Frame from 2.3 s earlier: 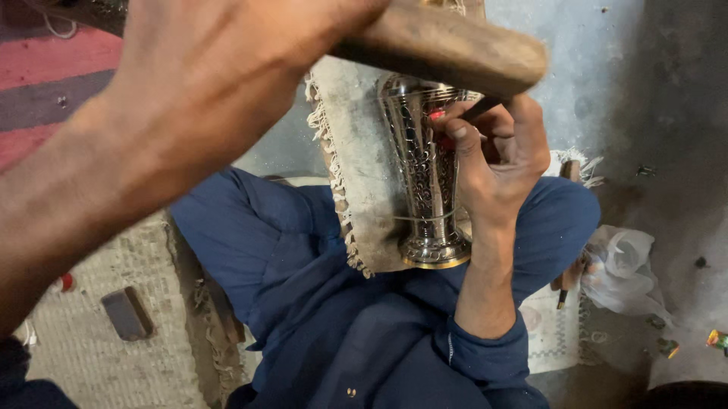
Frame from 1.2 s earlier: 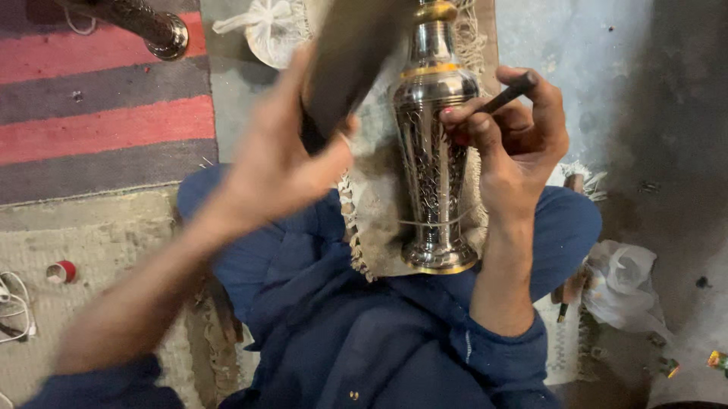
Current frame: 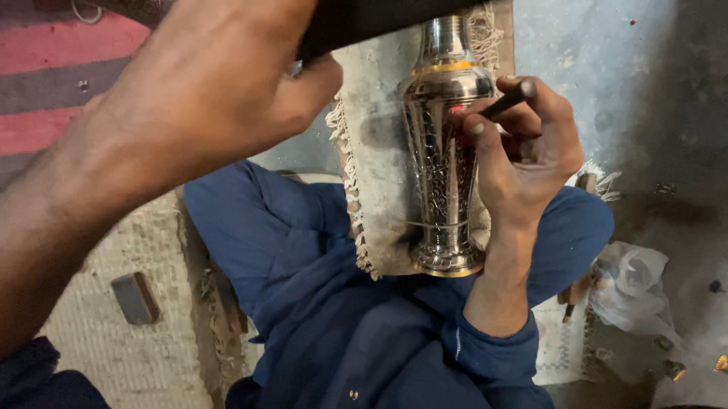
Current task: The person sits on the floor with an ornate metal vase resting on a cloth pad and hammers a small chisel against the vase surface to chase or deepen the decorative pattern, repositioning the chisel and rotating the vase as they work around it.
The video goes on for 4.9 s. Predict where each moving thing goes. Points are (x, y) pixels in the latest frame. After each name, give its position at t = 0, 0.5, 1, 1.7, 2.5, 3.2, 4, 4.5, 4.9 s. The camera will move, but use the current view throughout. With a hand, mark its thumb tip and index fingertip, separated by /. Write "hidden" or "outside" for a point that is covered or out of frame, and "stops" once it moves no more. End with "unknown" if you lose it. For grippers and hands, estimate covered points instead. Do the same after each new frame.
flat wooden mallet stick: (336, 17) (367, 16) outside outside (290, 110) (330, 293) (345, 274) stops
small dark metal chisel: (496, 108) (493, 108) (494, 108) (492, 108) (600, 184) (542, 278) (488, 365) (579, 268) (573, 141)
left hand: (319, 61)/(323, 7) (294, 20)/(339, 0) (314, 24)/outside (299, 16)/outside (267, 173)/(267, 104) (328, 321)/(327, 281) (397, 251)/(371, 194) (384, 147)/(388, 132) (485, 273)/(496, 259)
right hand: (477, 113)/(515, 83) (477, 111)/(516, 83) (478, 116)/(512, 86) (473, 112)/(506, 79) (572, 207)/(614, 165) outside (455, 361)/(450, 345) (561, 257)/(564, 243) (559, 146)/(577, 121)

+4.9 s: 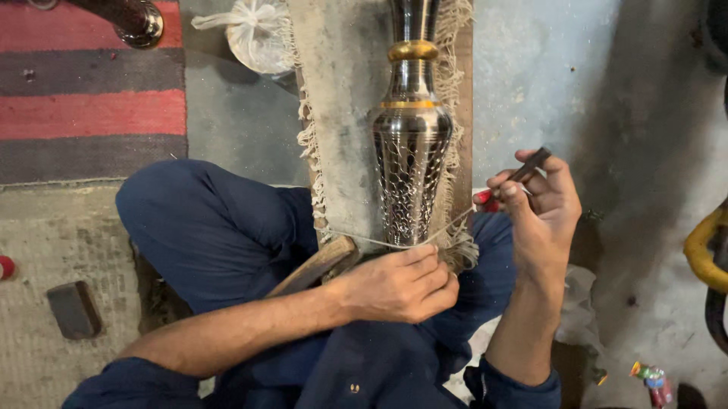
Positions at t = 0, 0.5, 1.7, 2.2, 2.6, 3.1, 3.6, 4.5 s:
flat wooden mallet stick: (298, 281) hidden (282, 312) (275, 208) (258, 133) (262, 113) (271, 104) (269, 98)
small dark metal chisel: (518, 176) (468, 119) (406, 116) (410, 110) (406, 120) (410, 106) stops
left hand: (440, 291)/(450, 279) (354, 273)/(357, 252) (311, 322)/(293, 261) (292, 233)/(274, 200) (274, 162)/(255, 106) (278, 159)/(240, 90) (275, 151)/(243, 74) (264, 139)/(250, 75)
right hand: (507, 179)/(522, 159) (453, 127)/(462, 104) (409, 132)/(397, 88) (408, 128)/(403, 89) (407, 134)/(399, 100) (406, 124)/(405, 82) stops

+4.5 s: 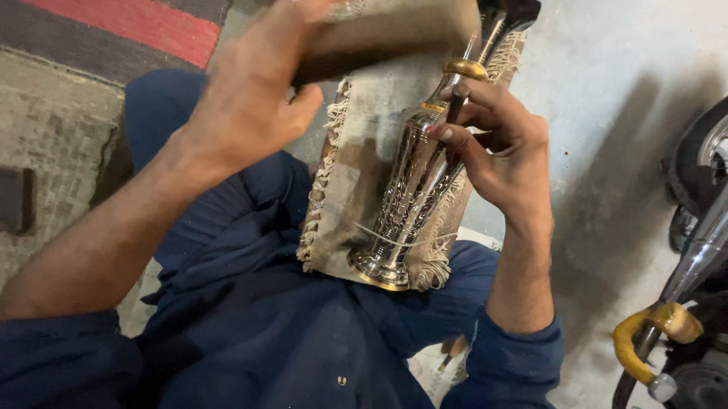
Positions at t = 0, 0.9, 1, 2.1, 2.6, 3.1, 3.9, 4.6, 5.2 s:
flat wooden mallet stick: (347, 45) (330, 67) (311, 53) (425, 11) hidden hidden (372, 62) (411, 35) (407, 31)
small dark metal chisel: (452, 115) (474, 121) (495, 122) (491, 128) (493, 128) (492, 129) (485, 131) stops
left hand: (314, 87)/(341, 16) (301, 95)/(335, 35) (336, 107)/(335, 33) (363, 51)/outside unknown
right hand: (443, 128)/(453, 91) (463, 126)/(480, 101) (477, 128)/(498, 105) (477, 129)/(507, 118) (476, 129)/(508, 119) (476, 131)/(505, 119) (472, 137)/(495, 116) stops

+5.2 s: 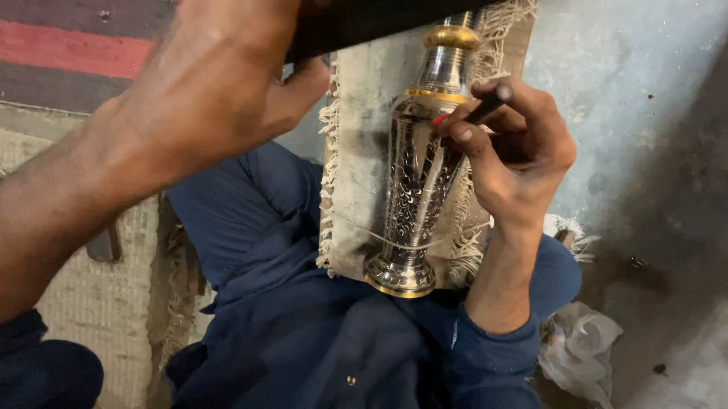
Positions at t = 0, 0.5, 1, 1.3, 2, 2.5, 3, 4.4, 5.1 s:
flat wooden mallet stick: (341, 20) (336, 30) (345, 49) (340, 55) (321, 75) (361, 27) (373, 21) (389, 19) (393, 16)
small dark metal chisel: (474, 115) (474, 114) (480, 113) (469, 119) (484, 121) (480, 127) (480, 124) (480, 127) (475, 132)
left hand: (304, 52)/(316, 18) (293, 32)/(341, 3) (299, 75)/(333, 16) (330, 110)/(335, 40) (349, 150)/(347, 90) (315, 82)/outside (313, 49)/outside (314, 24)/outside (341, 39)/outside
right hand: (463, 118)/(491, 91) (461, 122)/(486, 94) (464, 121)/(491, 87) (456, 128)/(479, 91) (471, 128)/(497, 99) (464, 129)/(493, 107) (464, 130)/(492, 110) (463, 132)/(485, 108) (460, 142)/(488, 108)

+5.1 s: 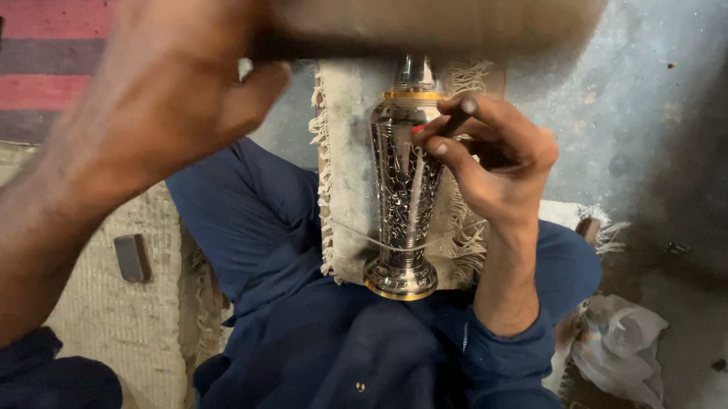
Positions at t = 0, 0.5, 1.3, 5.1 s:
ornate metal vase with gold bands: (408, 142) (408, 142) (405, 138) (388, 141)
flat wooden mallet stick: (330, 25) (284, 173) (256, 212) (171, 34)
small dark metal chisel: (449, 126) (563, 120) (468, 123) (431, 101)
left hand: (291, 53)/outside (273, 209)/(286, 155) (386, 309)/(401, 301) (220, 27)/outside
right hand: (438, 138)/(456, 101) (542, 131)/(583, 100) (454, 132)/(483, 98) (417, 110)/(440, 84)

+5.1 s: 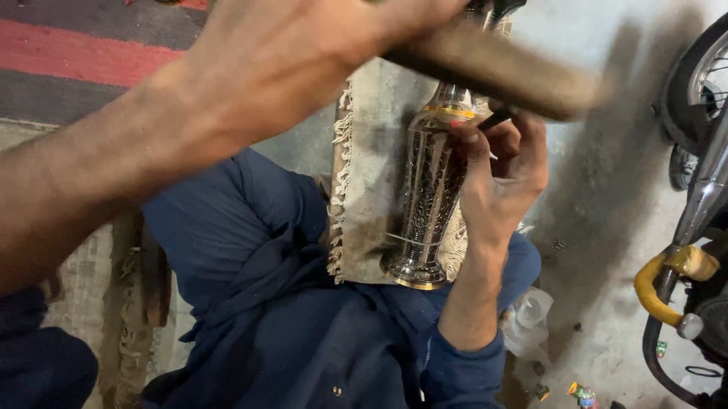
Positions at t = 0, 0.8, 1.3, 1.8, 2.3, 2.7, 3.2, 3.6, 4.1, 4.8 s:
flat wooden mallet stick: (409, 41) (345, 84) (343, 89) (368, 70) (360, 79) (358, 69) (366, 40) (361, 64) (335, 86) (355, 101)
small dark metal chisel: (487, 123) (470, 127) (470, 127) (471, 128) (469, 126) (468, 127) (467, 128) (470, 128) (507, 103) (463, 118)
left hand: (374, 31)/(426, 6) (346, 148)/(341, 80) (323, 94)/(365, 43) (328, 98)/(367, 38) (319, 80)/(368, 41) (318, 73)/(371, 34) (319, 74)/(379, 30) (324, 65)/(374, 40) (326, 132)/(325, 76) (320, 153)/(318, 85)
right hand: (472, 128)/(498, 111) (461, 131)/(478, 103) (460, 134)/(477, 111) (457, 137)/(472, 108) (458, 137)/(469, 111) (459, 137)/(466, 105) (462, 135)/(467, 106) (462, 131)/(475, 101) (495, 112)/(510, 76) (461, 132)/(466, 94)

